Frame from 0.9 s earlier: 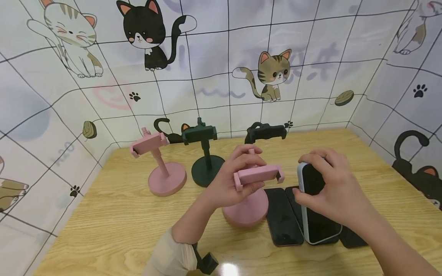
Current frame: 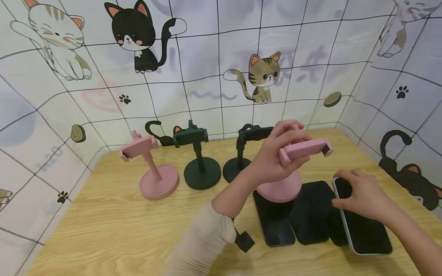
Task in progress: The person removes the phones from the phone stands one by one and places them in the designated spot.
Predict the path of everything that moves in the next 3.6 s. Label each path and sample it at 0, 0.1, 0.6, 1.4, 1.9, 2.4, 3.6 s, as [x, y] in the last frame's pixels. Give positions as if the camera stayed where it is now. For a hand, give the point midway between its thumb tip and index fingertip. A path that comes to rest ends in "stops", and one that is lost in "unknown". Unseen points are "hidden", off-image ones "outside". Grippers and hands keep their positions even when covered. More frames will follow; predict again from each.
smartphone in a light blue case: [362, 218] [365, 219] [375, 221] [369, 215] [364, 211] stops
pink phone stand: [287, 170] [292, 167] [303, 158] [291, 156] [288, 155] stops
left hand: [311, 150] [317, 148] [328, 138] [313, 139] [308, 133] stops
right hand: [335, 191] [338, 192] [345, 196] [340, 194] [338, 190] stops

